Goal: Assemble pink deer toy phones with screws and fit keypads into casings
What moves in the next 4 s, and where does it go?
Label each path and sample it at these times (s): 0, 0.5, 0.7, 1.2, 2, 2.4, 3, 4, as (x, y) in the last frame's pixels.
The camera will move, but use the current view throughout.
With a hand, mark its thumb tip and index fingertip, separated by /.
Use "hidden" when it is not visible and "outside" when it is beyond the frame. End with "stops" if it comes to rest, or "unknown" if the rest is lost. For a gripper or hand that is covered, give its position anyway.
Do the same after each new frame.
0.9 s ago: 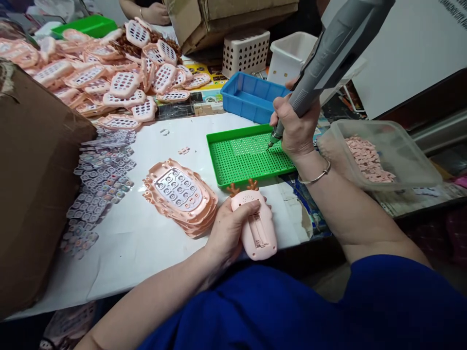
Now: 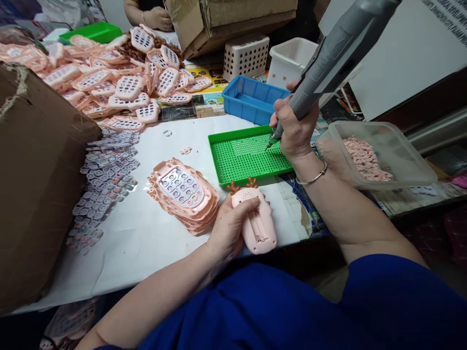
grey electric screwdriver: (328, 60) (325, 65) (338, 71) (372, 139) (347, 61) (320, 67) (354, 71) (333, 121)
left hand: (263, 198)/(252, 193) (262, 200)/(252, 193) (263, 205)/(252, 193) (264, 204)/(249, 191) (268, 213)/(256, 193) (265, 207)/(253, 194) (268, 210)/(255, 194) (269, 211)/(255, 195)
right hand: (274, 90)/(281, 79) (272, 92)/(278, 84) (289, 80)/(298, 76) (297, 165)/(307, 127) (281, 97)/(302, 83) (269, 103)/(282, 93) (294, 93)/(309, 82) (253, 181)/(262, 158)

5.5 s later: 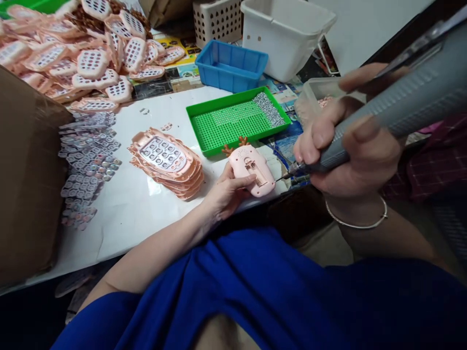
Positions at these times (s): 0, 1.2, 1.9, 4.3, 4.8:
pink deer toy phone: (252, 170) (251, 172) (240, 167) hidden hidden
grey electric screwdriver: (394, 112) (401, 55) (276, 7) hidden hidden
left hand: (261, 177)/(251, 157) (261, 178)/(254, 158) (253, 169)/(248, 158) unknown
right hand: (352, 118)/(354, 84) (326, 120)/(314, 88) (230, 57)/(237, 47) unknown

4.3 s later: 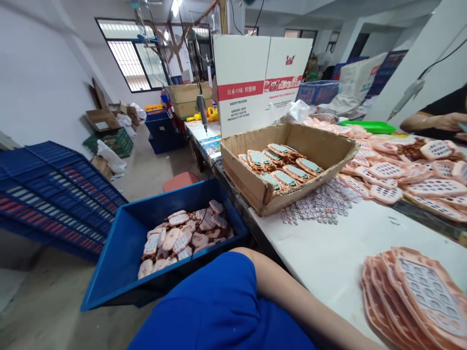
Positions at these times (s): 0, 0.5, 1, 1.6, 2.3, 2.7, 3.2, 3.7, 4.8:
pink deer toy phone: hidden hidden (397, 320) (327, 263) (325, 263) (279, 246) (233, 230) hidden hidden

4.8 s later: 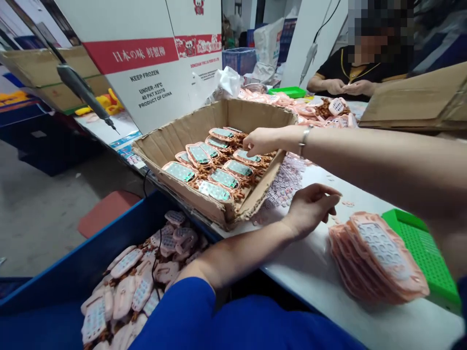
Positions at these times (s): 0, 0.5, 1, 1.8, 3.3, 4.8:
pink deer phone back with circuit board: (248, 157) (248, 155) (248, 153) (449, 225) (373, 238) outside
pink front casing with keypad: (385, 251) (385, 251) (385, 251) (385, 251) hidden outside
left hand: (352, 194)/(340, 198) (344, 202)/(339, 201) (344, 195)/(334, 199) (409, 231)/(361, 214) (331, 183)/(330, 186) outside

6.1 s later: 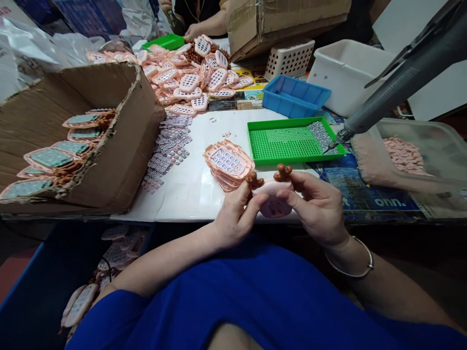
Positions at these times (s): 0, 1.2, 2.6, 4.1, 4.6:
grey electric screwdriver: (405, 83) (405, 83) (377, 49) (410, 106) (399, 103)
pink deer phone back with circuit board: (274, 197) (260, 182) (285, 191) stops
pink front casing with keypad: (274, 203) (259, 189) hidden hidden hidden
left hand: (265, 195)/(267, 190) (252, 189)/(245, 159) (301, 175)/(288, 173) (293, 175)/(284, 168) (294, 176)/(283, 171)
right hand: (274, 189)/(271, 172) (277, 189)/(274, 178) (324, 78)/(334, 72) (336, 111)/(344, 93) (314, 136)/(326, 121)

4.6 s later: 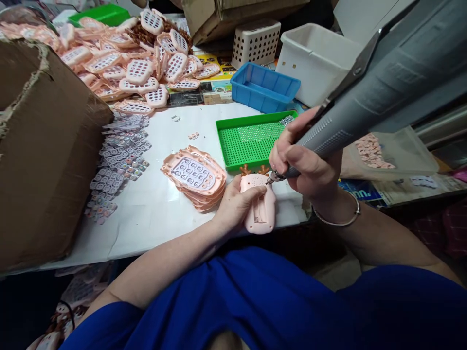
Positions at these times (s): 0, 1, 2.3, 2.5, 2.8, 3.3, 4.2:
grey electric screwdriver: (369, 97) (319, 44) (335, 41) (318, 44) (314, 51) (340, 22) hidden
pink deer phone back with circuit board: (258, 203) (258, 201) (263, 200) (263, 198) (263, 195) (263, 191) (260, 191)
left hand: (269, 186)/(258, 178) (267, 184)/(256, 176) (278, 195)/(267, 182) (279, 200)/(272, 183) (276, 197)/(269, 178) (275, 190)/(266, 175) (272, 190)/(264, 173)
right hand: (286, 152)/(299, 129) (271, 79)/(284, 69) (275, 77)/(300, 58) (265, 80)/(285, 72) (264, 88)/(278, 79) (278, 71)/(294, 62) (316, 196)/(333, 173)

